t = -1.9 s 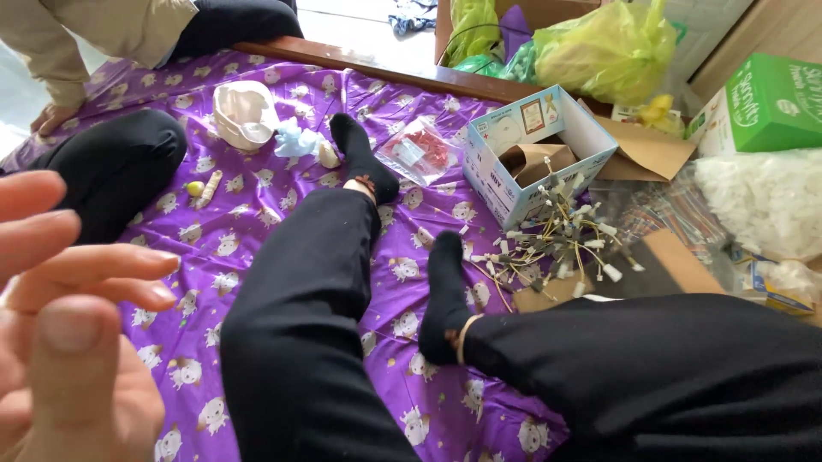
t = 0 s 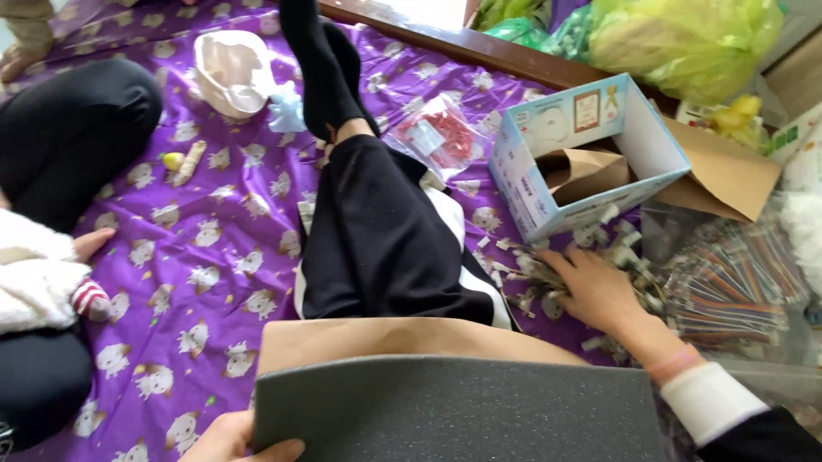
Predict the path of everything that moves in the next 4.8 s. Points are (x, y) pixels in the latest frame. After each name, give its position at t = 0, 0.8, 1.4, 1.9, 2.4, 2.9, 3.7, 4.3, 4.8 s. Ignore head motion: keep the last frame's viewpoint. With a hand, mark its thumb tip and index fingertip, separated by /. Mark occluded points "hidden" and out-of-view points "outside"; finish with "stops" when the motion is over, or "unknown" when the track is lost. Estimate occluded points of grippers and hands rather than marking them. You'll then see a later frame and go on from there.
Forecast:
gray foam sheet on brown backing paper: (450, 398) (448, 367) (472, 383) (462, 397) (472, 395) stops
bunch of short yellow cables with white connectors: (578, 276) (512, 300) stops
short yellow-white cable with connectors: hidden hidden hidden (449, 277) (377, 323) (375, 318) (384, 355) (369, 380) (371, 385)
gray foam strip: hidden hidden hidden hidden (271, 385) (351, 423) (408, 405) (415, 398) (404, 407)
left hand: (288, 453)/(301, 424) (338, 401)/(330, 354) (328, 394)/(326, 352) outside/(332, 427) (234, 404)/(238, 384) (354, 443)/(358, 386) (405, 421)/(409, 429) (411, 421)/(414, 431) (415, 420)/(404, 448)
right hand: (562, 300)/(544, 249) (598, 283)/(576, 266) (669, 249)/(665, 236) (511, 302)/(494, 276) (416, 351)/(401, 324) (431, 390)/(407, 350) (462, 379)/(436, 364) (448, 409)/(438, 398) (431, 442)/(431, 421)

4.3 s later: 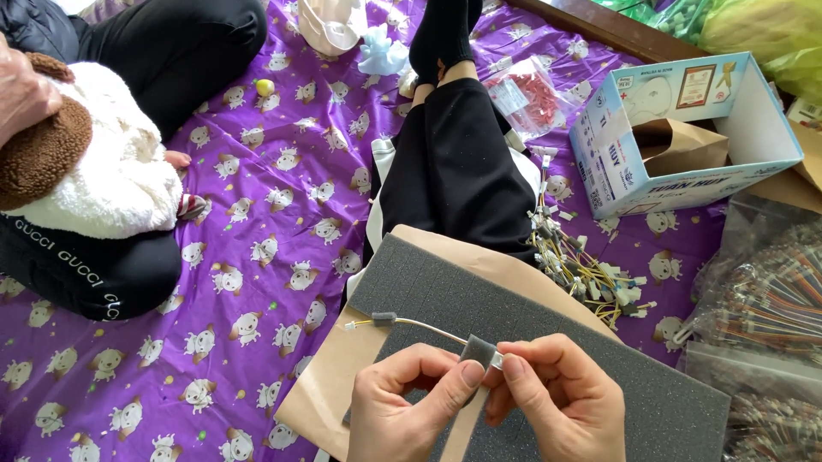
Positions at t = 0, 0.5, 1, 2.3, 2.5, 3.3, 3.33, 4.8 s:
short yellow-white cable with connectors: (430, 329) (433, 334) (411, 360) (501, 383) (504, 383) (474, 390) stops
gray foam strip: (478, 353) (467, 360) (477, 379) (494, 348) (495, 348) (489, 368) (489, 367) (492, 392)
left hand: (476, 374)/(477, 384) (479, 374)/(464, 400) (480, 396)/(472, 382) (474, 364)/(478, 355) (477, 364)/(481, 355) (492, 419)/(503, 378) (492, 420)/(502, 377) (489, 427)/(503, 377)
right hand: (512, 368)/(499, 356) (492, 398)/(495, 377) (517, 390)/(505, 378) (519, 391)/(508, 377) (520, 396)/(512, 376) (525, 403)/(515, 372) (524, 404)/(514, 372) (517, 419)/(517, 391)

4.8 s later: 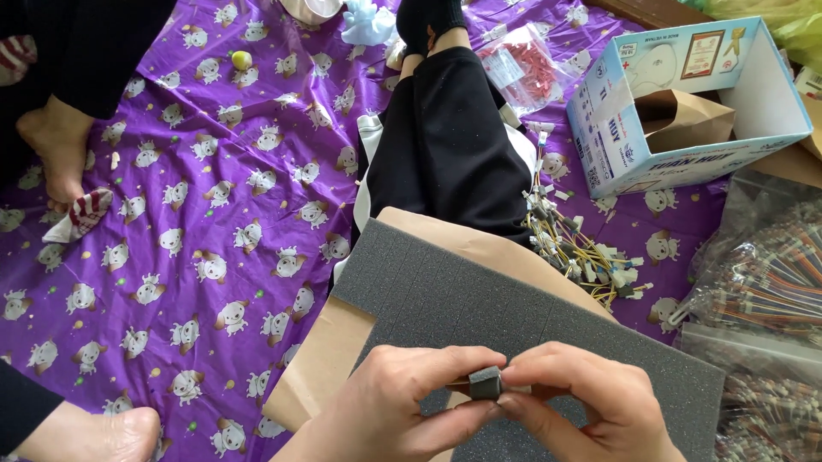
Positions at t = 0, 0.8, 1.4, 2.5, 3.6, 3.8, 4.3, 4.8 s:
gray foam sheet on brown backing paper: (511, 346) (511, 346) (511, 346) (511, 346) (511, 346) (511, 346) (511, 346) (492, 330)
short yellow-white cable with connectors: (460, 382) (489, 382) (470, 376) (461, 198) stops
short yellow-white cable with connectors: hidden hidden hidden (553, 169) (493, 389) (453, 386) (426, 197) (401, 244)
gray foam strip: (484, 382) (489, 384) (487, 376) (501, 211) (491, 215) stops
left hand: (481, 418)/(495, 367) (473, 381)/(479, 373) (484, 396)/(484, 355) (476, 225)/(482, 211) (433, 364)/(438, 356) (457, 396)/(461, 381) (438, 416)/(453, 384) (389, 328)/(368, 303)
right hand: (510, 407)/(510, 380) (510, 402)/(510, 382) (508, 389)/(500, 374) (576, 180)/(572, 177) (674, 391)/(643, 388) unknown

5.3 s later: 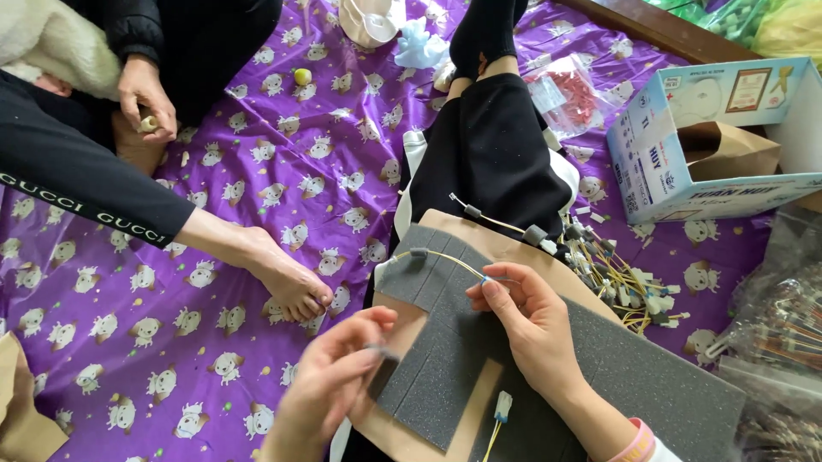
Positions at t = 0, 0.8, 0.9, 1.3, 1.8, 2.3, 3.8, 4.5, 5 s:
short yellow-white cable with connectors: (450, 259) (455, 332) (457, 333) (446, 319) (441, 341) (444, 345) (669, 445) outside outside
gray foam strip: (381, 359) (477, 385) (479, 386) (482, 388) (484, 374) (496, 338) (626, 415) outside outside
left hand: (370, 357)/(365, 357) (483, 351)/(449, 298) (487, 352)/(450, 298) (492, 352)/(454, 303) (479, 355)/(462, 296) (489, 378)/(447, 282) (637, 456)/(641, 417) outside/(693, 459) outside/(674, 461)
right hand: (491, 292)/(483, 273) (529, 333)/(522, 342) (531, 335)/(523, 342) (528, 343)/(518, 347) (502, 387)/(499, 365) (527, 366)/(513, 352) (638, 441)/(626, 428) outside/(667, 461) outside

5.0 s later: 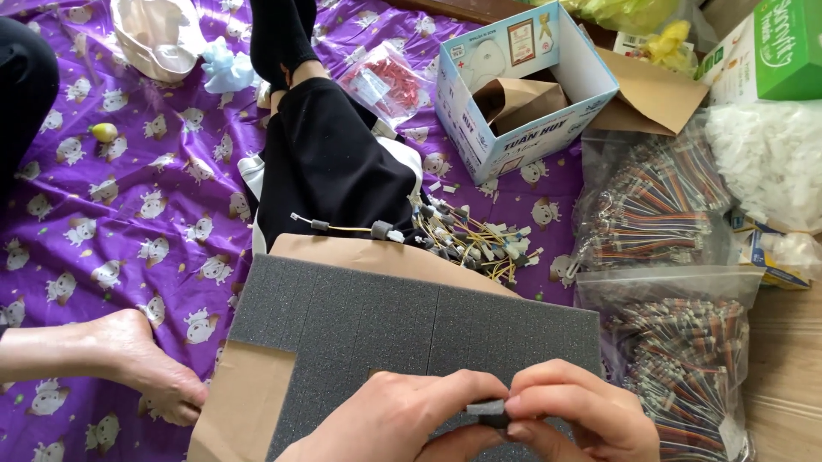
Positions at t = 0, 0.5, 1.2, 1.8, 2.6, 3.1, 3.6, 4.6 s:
short yellow-white cable with connectors: (482, 416) (477, 329) (486, 333) (492, 344) (351, 213) (344, 188) stops
short yellow-white cable with connectors: (387, 440) (387, 440) (387, 440) (387, 440) (387, 440) (421, 407) (395, 353) (410, 292)
gray foam strip: (488, 413) (497, 324) (509, 335) (510, 344) (374, 213) (376, 190) stops
left hand: (485, 438)/(494, 398) (496, 358)/(509, 314) (512, 365)/(528, 321) (513, 370)/(525, 323) (376, 281)/(368, 250) (421, 407)/(399, 396) (327, 383)/(280, 355) unknown
right hand: (510, 432)/(511, 412) (523, 346)/(520, 313) (539, 361)/(539, 326) (539, 350)/(538, 329) (547, 305)/(534, 272) (432, 386)/(428, 397) (468, 312)/(453, 321) (477, 297)/(455, 293)

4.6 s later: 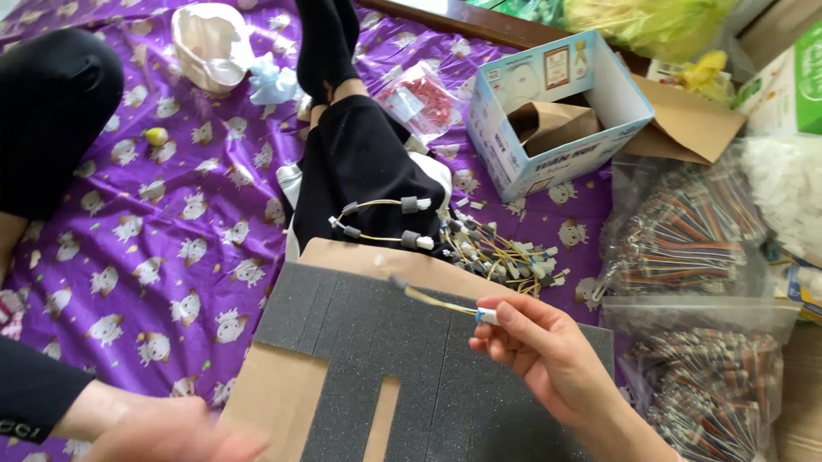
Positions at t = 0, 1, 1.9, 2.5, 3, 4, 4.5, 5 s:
short yellow-white cable with connectors: (437, 302) (523, 321) (582, 328) (576, 347) (557, 355) (585, 415) (651, 407) (600, 411)
gray foam strip: hidden (525, 364) (567, 389) (564, 399) (563, 398) (562, 382) (579, 387) (583, 408)
right hand: (506, 311)/(483, 305) (559, 372)/(551, 369) (597, 399)/(593, 391) (569, 414)/(576, 402) (592, 410)/(582, 401) (589, 450)/(585, 436) (604, 431)/(594, 420) (604, 457)/(609, 423)

